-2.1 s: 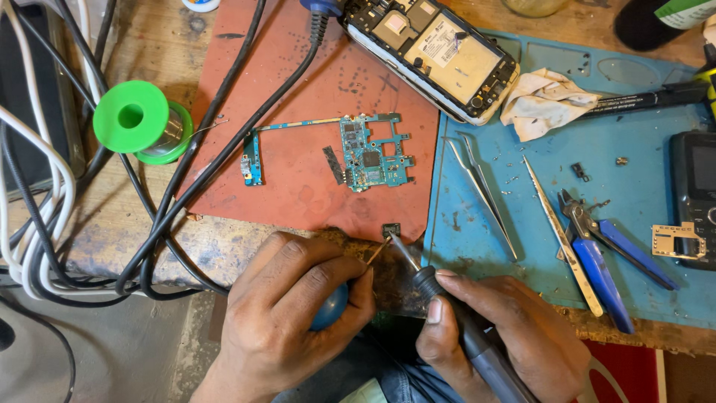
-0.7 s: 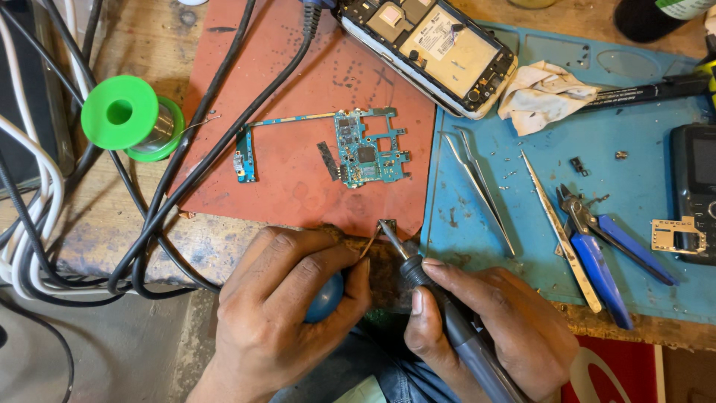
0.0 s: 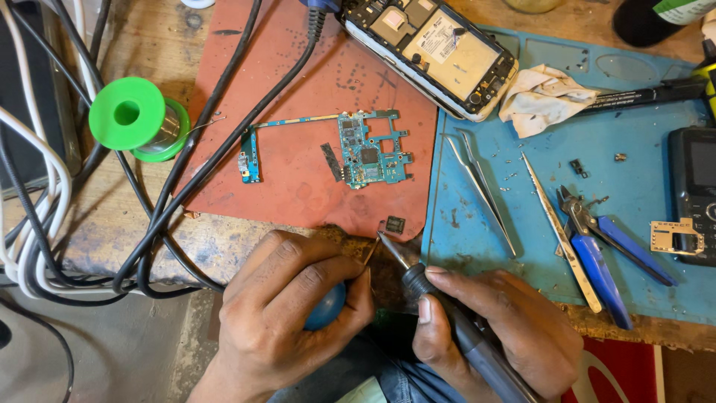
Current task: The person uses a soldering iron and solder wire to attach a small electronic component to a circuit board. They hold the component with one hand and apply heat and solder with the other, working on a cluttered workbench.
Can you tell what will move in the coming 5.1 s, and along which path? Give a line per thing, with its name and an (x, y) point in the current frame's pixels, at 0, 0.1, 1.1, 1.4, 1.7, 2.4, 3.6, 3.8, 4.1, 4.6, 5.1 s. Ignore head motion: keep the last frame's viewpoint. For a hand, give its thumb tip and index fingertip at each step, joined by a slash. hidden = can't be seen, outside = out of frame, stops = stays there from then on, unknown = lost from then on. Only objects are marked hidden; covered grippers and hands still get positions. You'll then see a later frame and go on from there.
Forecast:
grey soldering iron: (456, 325) (469, 329) (490, 316) (498, 313) (490, 312) (490, 311) (490, 319) (490, 319) (484, 317) stops
blue desoldering wick spool: (326, 306) (325, 309) (346, 313) (361, 319) (353, 316) stops
left hand: (358, 271)/(353, 257) (359, 271)/(351, 261) (368, 269)/(364, 252) (372, 280)/(364, 262) (372, 275)/(359, 260) (375, 279)/(366, 263) (380, 281)/(363, 262) (380, 280)/(365, 264) (381, 281)/(364, 262) (370, 275)/(360, 257) (376, 283)/(367, 266)
right hand: (427, 296)/(444, 265) (433, 303)/(451, 268) (435, 288)/(461, 249) (447, 273)/(460, 249) (435, 276)/(457, 247) (435, 280)/(454, 247) (430, 285)/(450, 253) (432, 282)/(451, 253) (431, 284)/(448, 254) (428, 278)/(445, 245) (425, 284)/(441, 253)

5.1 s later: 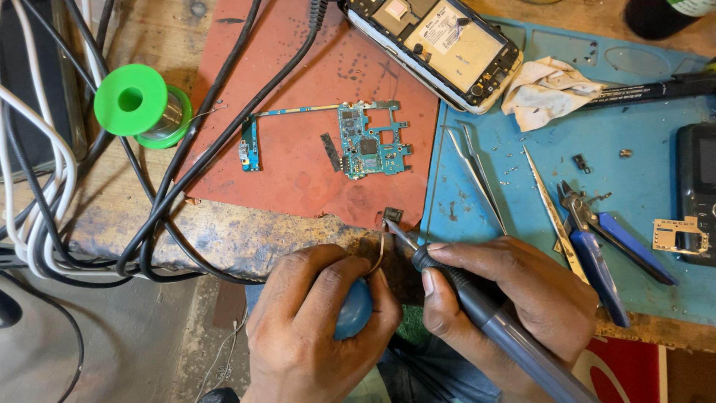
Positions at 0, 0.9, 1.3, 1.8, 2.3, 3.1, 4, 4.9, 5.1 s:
grey soldering iron: (481, 310) (497, 311) (498, 310) (488, 310) (502, 315) (639, 330) (573, 278) (693, 170) (709, 95)
blue desoldering wick spool: (352, 309) (359, 309) (358, 305) (354, 304) (349, 302) (332, 288) (332, 284) hidden hidden
straight gold-coloured tweezers: (560, 231) (560, 231) (560, 231) (560, 231) (560, 231) (554, 214) (552, 202) outside outside
left hand: (375, 273)/(366, 255) (383, 279)/(375, 252) (381, 273)/(373, 253) (375, 267)/(368, 250) (371, 262)/(360, 250) (362, 247)/(347, 239) (364, 247)/(346, 237) (250, 237)/(279, 255) (251, 237)/(280, 252)
right hand: (424, 276)/(441, 245) (440, 269)/(463, 244) (442, 270)/(463, 243) (434, 272)/(452, 241) (460, 278)/(478, 255) (575, 269)/(609, 264) (558, 259)/(623, 219) outside outside

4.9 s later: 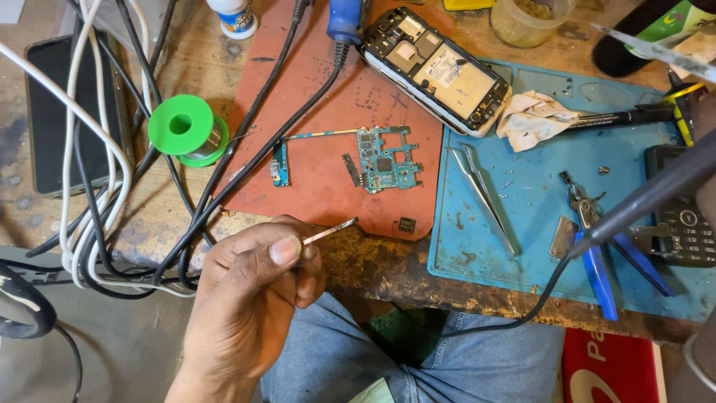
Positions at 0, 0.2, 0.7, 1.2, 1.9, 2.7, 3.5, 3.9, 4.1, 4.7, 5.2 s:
grey soldering iron: (660, 188) (666, 124) (655, 66) (644, 34) (695, 194) (549, 363) (527, 369) (585, 318) (598, 333) (518, 366) (539, 345)
blue desoldering wick spool: hidden hidden hidden hidden (270, 269) (347, 307) (357, 304) (357, 302) (356, 301) (349, 307) (373, 327)
straight gold-coloured tweezers: (666, 54) (683, 18) (638, 4) (594, 10) outside (470, 263) (466, 268) (544, 225) (552, 239) stops
left hand: (277, 246)/(301, 264) (277, 246)/(301, 261) (279, 247)/(302, 256) (281, 247)/(304, 258) (317, 262)/(326, 262) (374, 272)/(371, 255) (382, 271)/(379, 251) (381, 272)/(378, 252) (383, 267)/(377, 251) (392, 285)/(407, 293) (418, 316)/(413, 299)
right hand: (671, 113)/(686, 110) (671, 56)/(682, 55) (661, 35)/(661, 41) (649, 13)/(640, 24) (657, 74)/(674, 67) (526, 295)/(561, 311) (515, 323)/(524, 313) (577, 267)/(608, 282) (584, 293)/(618, 286) (457, 330)/(513, 331) (463, 290)/(550, 285)

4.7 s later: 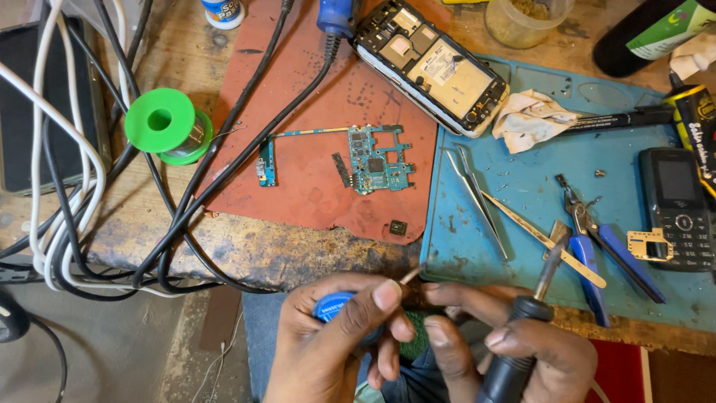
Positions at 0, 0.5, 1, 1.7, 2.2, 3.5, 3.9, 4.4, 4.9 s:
grey soldering iron: (509, 372) (532, 352) (550, 348) (481, 328) (476, 330) (481, 329) (482, 326) (488, 326) (488, 321)
blue desoldering wick spool: (339, 310) (363, 330) (375, 334) (383, 320) (383, 313) hidden (327, 285) (354, 310) (350, 306)
left hand: (383, 287)/(398, 295) (408, 320)/(404, 302) (369, 297)/(376, 292) (373, 283)/(387, 287) (374, 282)/(389, 287) (348, 295)/(350, 256) (372, 272)/(365, 258) (372, 271)/(366, 262) (374, 266)/(365, 256)
right hand: (449, 333)/(505, 336) (455, 293)/(544, 291) (512, 308)/(565, 262) (429, 292)/(453, 267) (426, 297)/(448, 268) (433, 299)/(447, 271) (435, 296)/(461, 264) (442, 299)/(467, 265) (439, 295)/(463, 260)

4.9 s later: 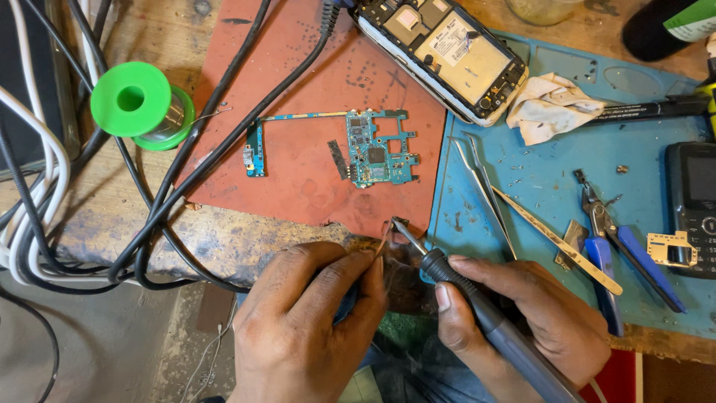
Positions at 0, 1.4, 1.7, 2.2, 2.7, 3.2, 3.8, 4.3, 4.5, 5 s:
grey soldering iron: (492, 321) (495, 317) (493, 323) (492, 325) (491, 325) (503, 330) (503, 326) (508, 326) (508, 320) (509, 320)
left hand: (372, 260)/(363, 250) (373, 265)/(365, 252) (370, 269)/(365, 256) (371, 272)/(366, 261) (374, 271)/(369, 260) (382, 270)/(374, 258) (382, 270)/(374, 257) (384, 275)/(374, 259) (381, 268)/(372, 255) (381, 269)/(374, 254)
right hand: (440, 291)/(468, 255) (444, 288)/(470, 252) (439, 297)/(468, 258) (442, 296)/(468, 262) (441, 295)/(468, 260) (453, 298)/(479, 265) (453, 295)/(481, 262) stops

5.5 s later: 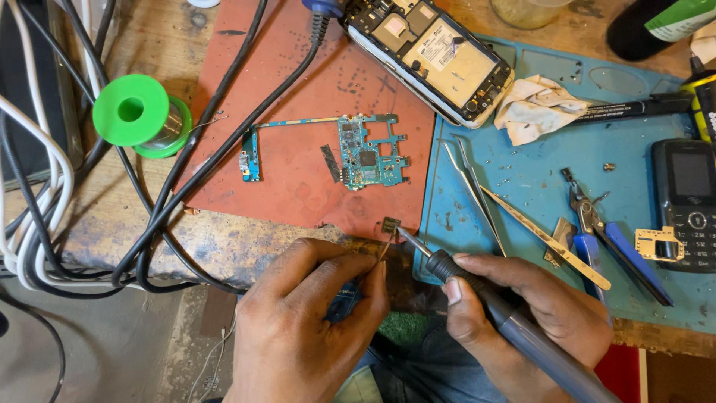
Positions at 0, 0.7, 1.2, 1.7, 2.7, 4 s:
grey soldering iron: (501, 316) (490, 320) (483, 323) (478, 324) (543, 332) (533, 336)
blue desoldering wick spool: (343, 302) (336, 301) (334, 310) (325, 319) (324, 347) (352, 377)
left hand: (377, 270)/(366, 255) (372, 273)/(360, 263) (362, 286)/(358, 268) (357, 289)/(347, 273) (368, 302)/(351, 292) (414, 338)/(394, 322)
right hand: (451, 295)/(471, 260) (437, 295)/(460, 258) (435, 292)/(459, 260) (430, 303)/(450, 264) (512, 334)/(503, 284) (461, 359)/(506, 298)

